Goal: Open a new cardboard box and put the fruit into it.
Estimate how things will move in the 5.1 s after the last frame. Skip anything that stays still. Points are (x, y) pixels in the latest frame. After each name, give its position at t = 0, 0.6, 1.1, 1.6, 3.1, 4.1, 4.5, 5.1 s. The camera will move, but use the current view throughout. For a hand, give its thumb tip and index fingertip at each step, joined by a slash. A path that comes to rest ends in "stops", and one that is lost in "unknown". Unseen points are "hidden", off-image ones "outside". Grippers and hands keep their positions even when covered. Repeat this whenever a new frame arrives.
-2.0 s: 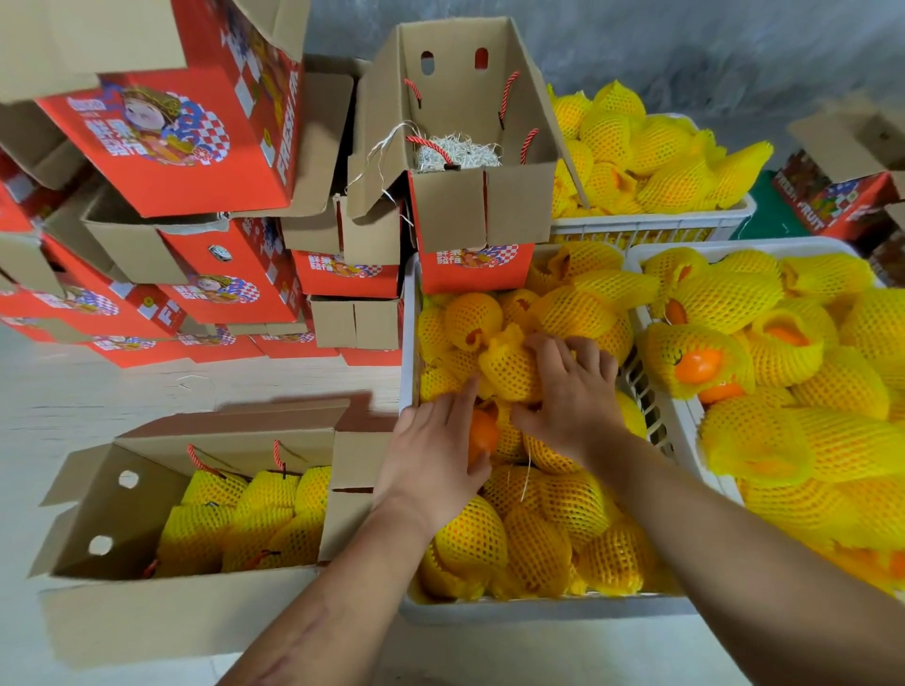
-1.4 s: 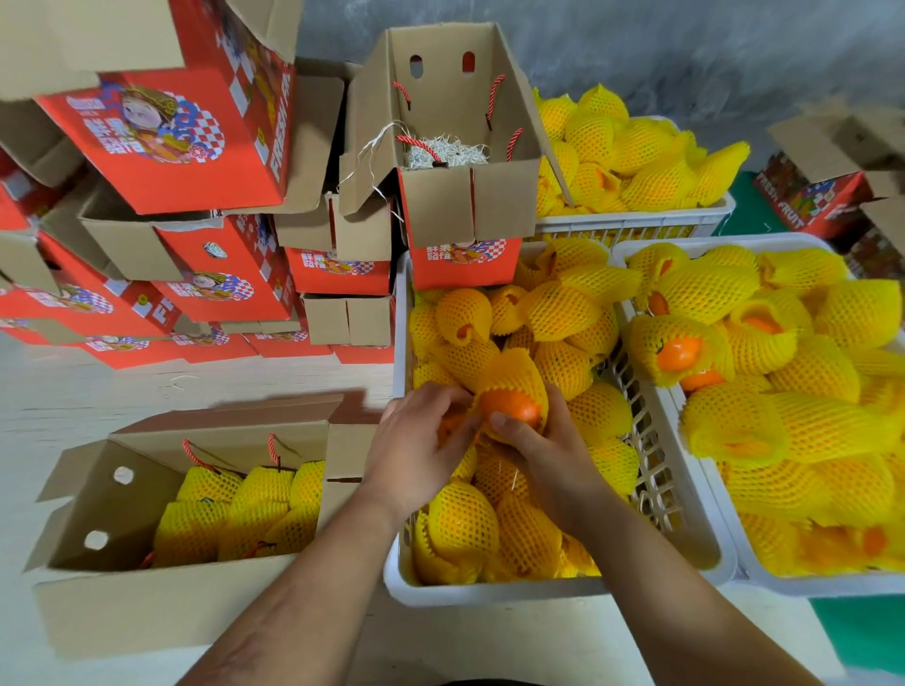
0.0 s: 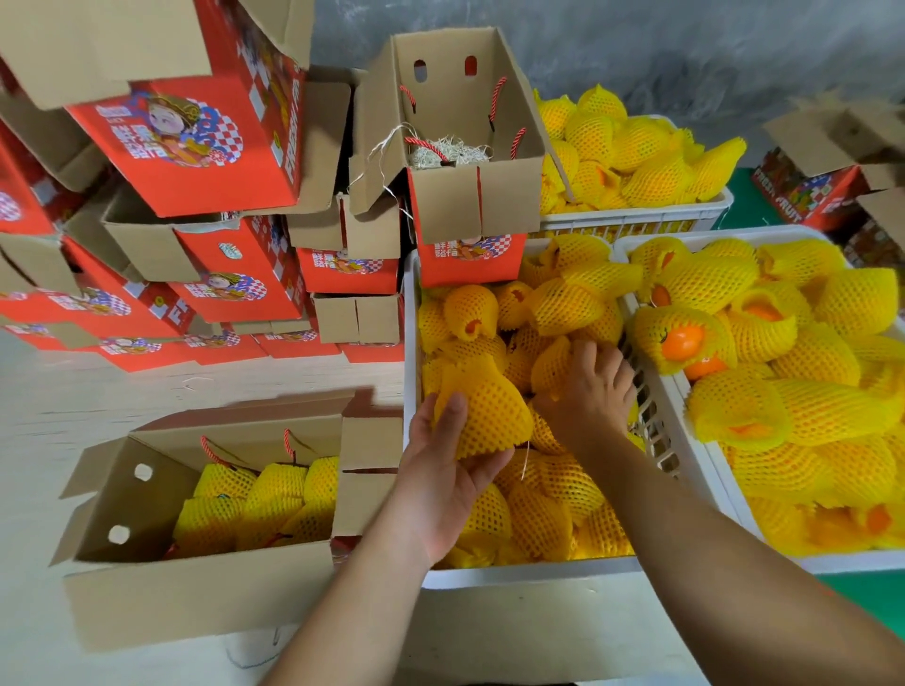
orange in yellow foam net: (482, 407) (437, 430) (446, 400) (264, 429) (147, 534) (150, 478) (174, 466) (234, 490)
orange in yellow foam net: (560, 368) (536, 367) (558, 358) (353, 402) (232, 446) (242, 447) (277, 453) (300, 461)
left hand: (458, 395)/(457, 388) (419, 415)/(438, 398) (428, 384)/(445, 374) (235, 406)/(306, 396) (99, 544)/(188, 474) (104, 461)/(181, 436) (153, 456)/(186, 432) (227, 495)/(222, 454)
right hand: (540, 398)/(579, 356) (505, 384)/(564, 360) (518, 358)/(532, 380) (316, 399)/(328, 391) (230, 421)/(215, 431) (208, 448)/(249, 433) (251, 474)/(291, 416) (308, 448)/(308, 438)

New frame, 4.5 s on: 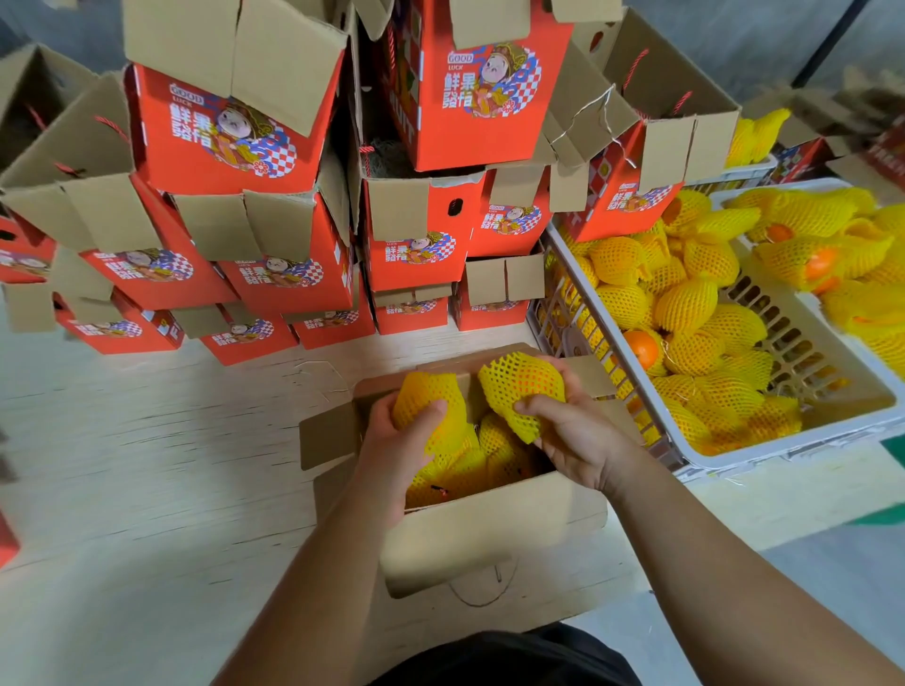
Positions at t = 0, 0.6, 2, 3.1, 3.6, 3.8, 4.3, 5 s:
orange in yellow foam net: (431, 416) (443, 446) hidden (420, 449) stops
orange in yellow foam net: (522, 392) (524, 403) (459, 439) (484, 446) stops
orange in yellow foam net: (686, 304) (686, 304) (686, 304) (686, 304) (686, 304) (686, 304) (726, 300) (710, 315)
left hand: (443, 400)/(417, 388) (451, 446)/(416, 416) (417, 426)/(423, 409) (490, 426)/(501, 429) (692, 333)/(683, 337) (691, 339)/(688, 337) (720, 351)/(674, 291) (690, 301)/(676, 307)
right hand: (512, 411)/(524, 358) (540, 386)/(524, 381) (479, 415)/(483, 420) (511, 415)/(502, 412) (689, 331)/(687, 325) (711, 333)/(714, 290) (708, 319)/(725, 284) (738, 288)/(726, 288)

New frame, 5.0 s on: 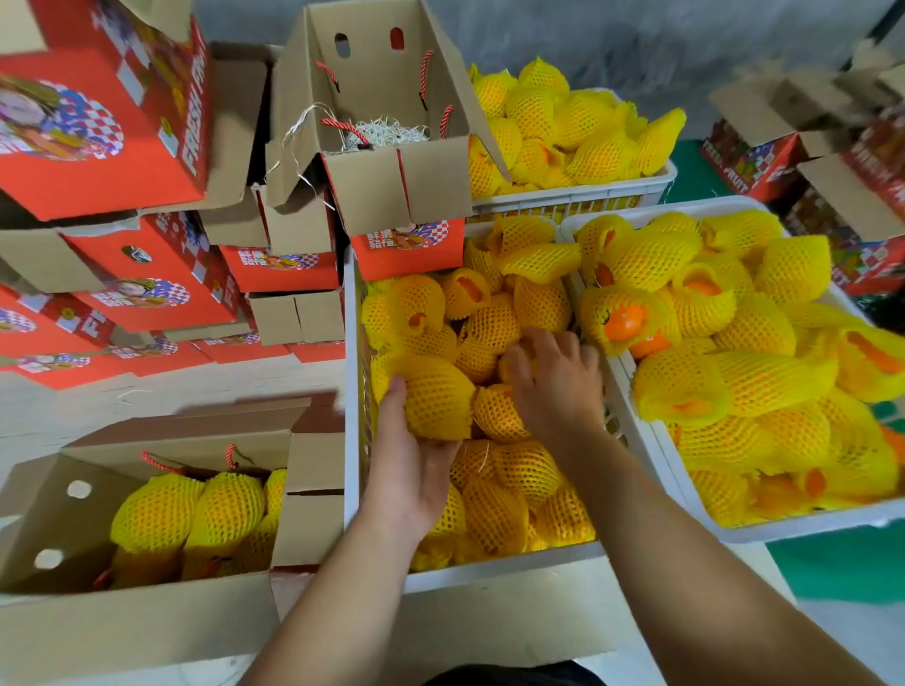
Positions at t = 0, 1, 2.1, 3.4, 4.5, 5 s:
orange in yellow foam net: (426, 395) (216, 427) (149, 516) (94, 549) stops
orange in yellow foam net: (523, 365) (277, 420) (227, 501) hidden (266, 501) (266, 501)
orange in yellow foam net: (501, 412) (501, 412) (501, 412) (501, 412) (493, 413) (453, 395)
left hand: (403, 376)/(430, 372) (176, 385)/(218, 381) (148, 553)/(142, 497) (298, 428)/(308, 427) (453, 437)/(440, 400) (466, 427)/(422, 366)
right hand: (510, 351)/(522, 344) (249, 439)/(306, 376) (233, 496)/(264, 471) (303, 446)/(296, 441) (483, 441)/(512, 393) (441, 388)/(443, 381)

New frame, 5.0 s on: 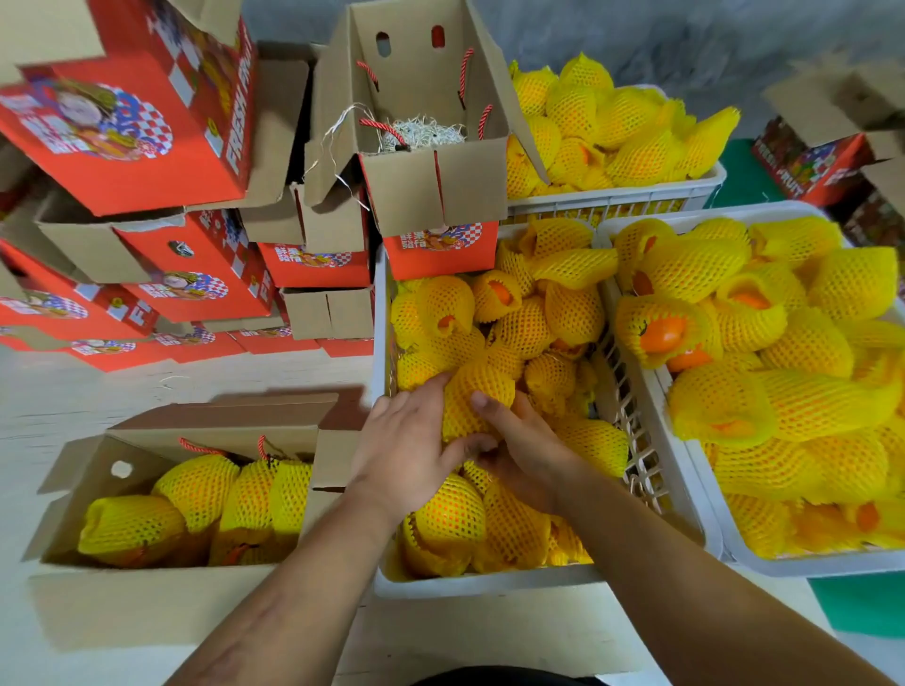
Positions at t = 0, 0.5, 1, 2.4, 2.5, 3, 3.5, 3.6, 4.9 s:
orange in yellow foam net: (478, 400) (484, 376) (434, 382) (152, 501) (181, 517) (161, 528) (179, 535) (170, 533) (191, 533)
orange in yellow foam net: hidden hidden hidden (185, 517) (217, 521) (223, 523) (251, 526) (238, 526) (250, 532)
left hand: (490, 433)/(448, 369) (446, 402)/(450, 381) (466, 410)/(397, 332) (167, 482)/(185, 459) (202, 531)/(199, 473) (177, 535)/(198, 493) (160, 532)/(174, 514) (153, 536)/(165, 519) (460, 417)/(462, 422)
right hand: (466, 394)/(469, 384) (473, 385)/(478, 369) (477, 306)/(478, 291) (185, 496)/(227, 477) (198, 534)/(258, 484) (201, 544)/(280, 475) (245, 539)/(285, 492) (229, 538)/(284, 484) (554, 335)/(568, 280)

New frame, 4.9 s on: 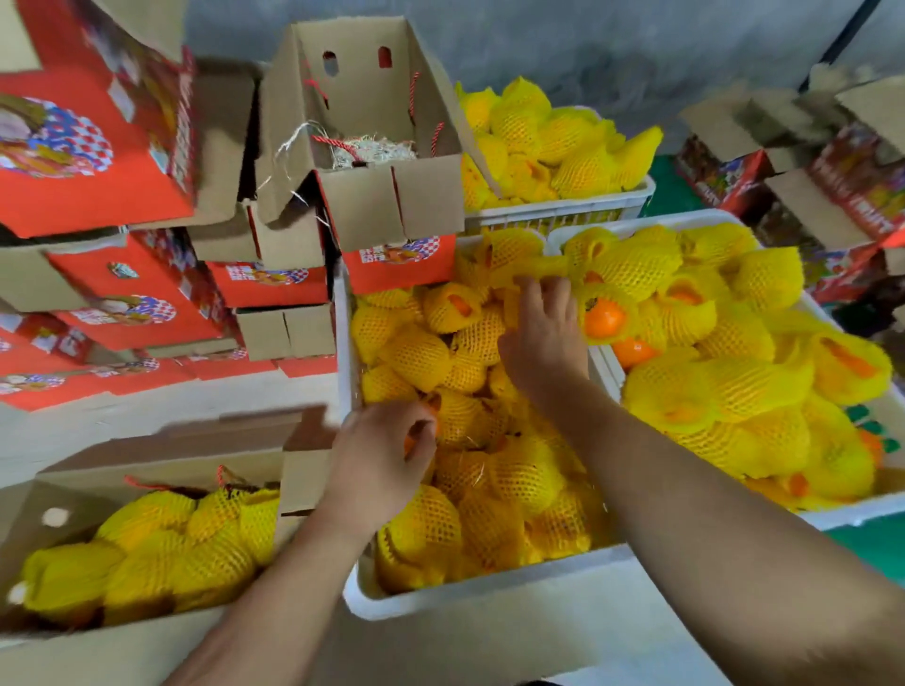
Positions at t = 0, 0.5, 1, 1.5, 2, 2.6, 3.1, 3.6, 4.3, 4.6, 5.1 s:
bare orange with sticker: (424, 421) (424, 421) (422, 430) (431, 477) (464, 430) (448, 453) (447, 457) (465, 407) (235, 458) (71, 469) (90, 469)
yellow foam net sleeve: (534, 273) (484, 276) (387, 393) (411, 363) (425, 383) (420, 382) (423, 393) (437, 393) (197, 456) (70, 462) (94, 454)
left hand: (431, 425)/(433, 430) (436, 409)/(431, 390) (361, 376)/(365, 381) (383, 377)/(380, 395) (421, 397)/(416, 433) (417, 453)/(385, 376) (441, 436)/(420, 372) (408, 438)/(421, 422) (139, 520)/(131, 510) outside/(5, 481) (6, 480)/(24, 464)
right hand: (515, 339)/(525, 286) (499, 292)/(502, 271) (428, 456)/(421, 397) (434, 520)/(436, 452) (464, 467)/(467, 415) (456, 487)/(439, 429) (453, 488)/(432, 439) (440, 429)/(467, 398) (172, 502)/(232, 449) (1, 501)/(63, 429) (12, 488)/(94, 460)

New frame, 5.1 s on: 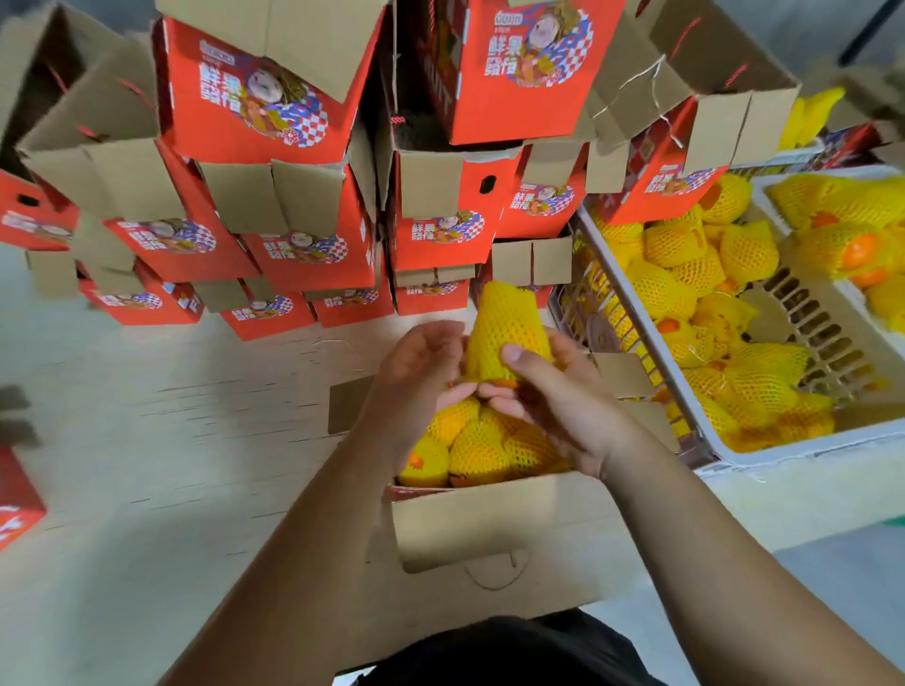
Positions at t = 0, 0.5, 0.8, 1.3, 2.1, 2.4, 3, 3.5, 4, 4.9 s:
bare orange with sticker: (508, 347) (536, 396) (540, 396) (472, 389) (429, 409) stops
yellow foam net sleeve: (506, 335) (535, 390) (539, 391) (473, 380) (429, 402) stops
orange in yellow foam net: hidden hidden hidden hidden hidden (744, 350) (775, 324) (737, 337) (719, 342) (600, 330)
orange in yellow foam net: (674, 240) (674, 240) (674, 240) (674, 240) (674, 240) (674, 240) (674, 240) (674, 240) (669, 250) (654, 319)
left hand: (464, 348)/(465, 338) (443, 463)/(428, 475) (455, 428)/(478, 410) (438, 379)/(446, 386) (687, 315)/(691, 324) (758, 322)/(750, 328) (768, 319)/(745, 317) (736, 299)/(741, 315) (728, 314)/(694, 322) (603, 303)/(595, 291)
right hand: (502, 347)/(505, 340) (515, 410)/(558, 391) (523, 409)/(562, 397) (452, 401)/(492, 386) (682, 327)/(666, 325) (746, 369)/(733, 338) (793, 331)/(771, 303) (788, 285)/(736, 264) (673, 268)/(680, 241) (649, 318)/(658, 287)

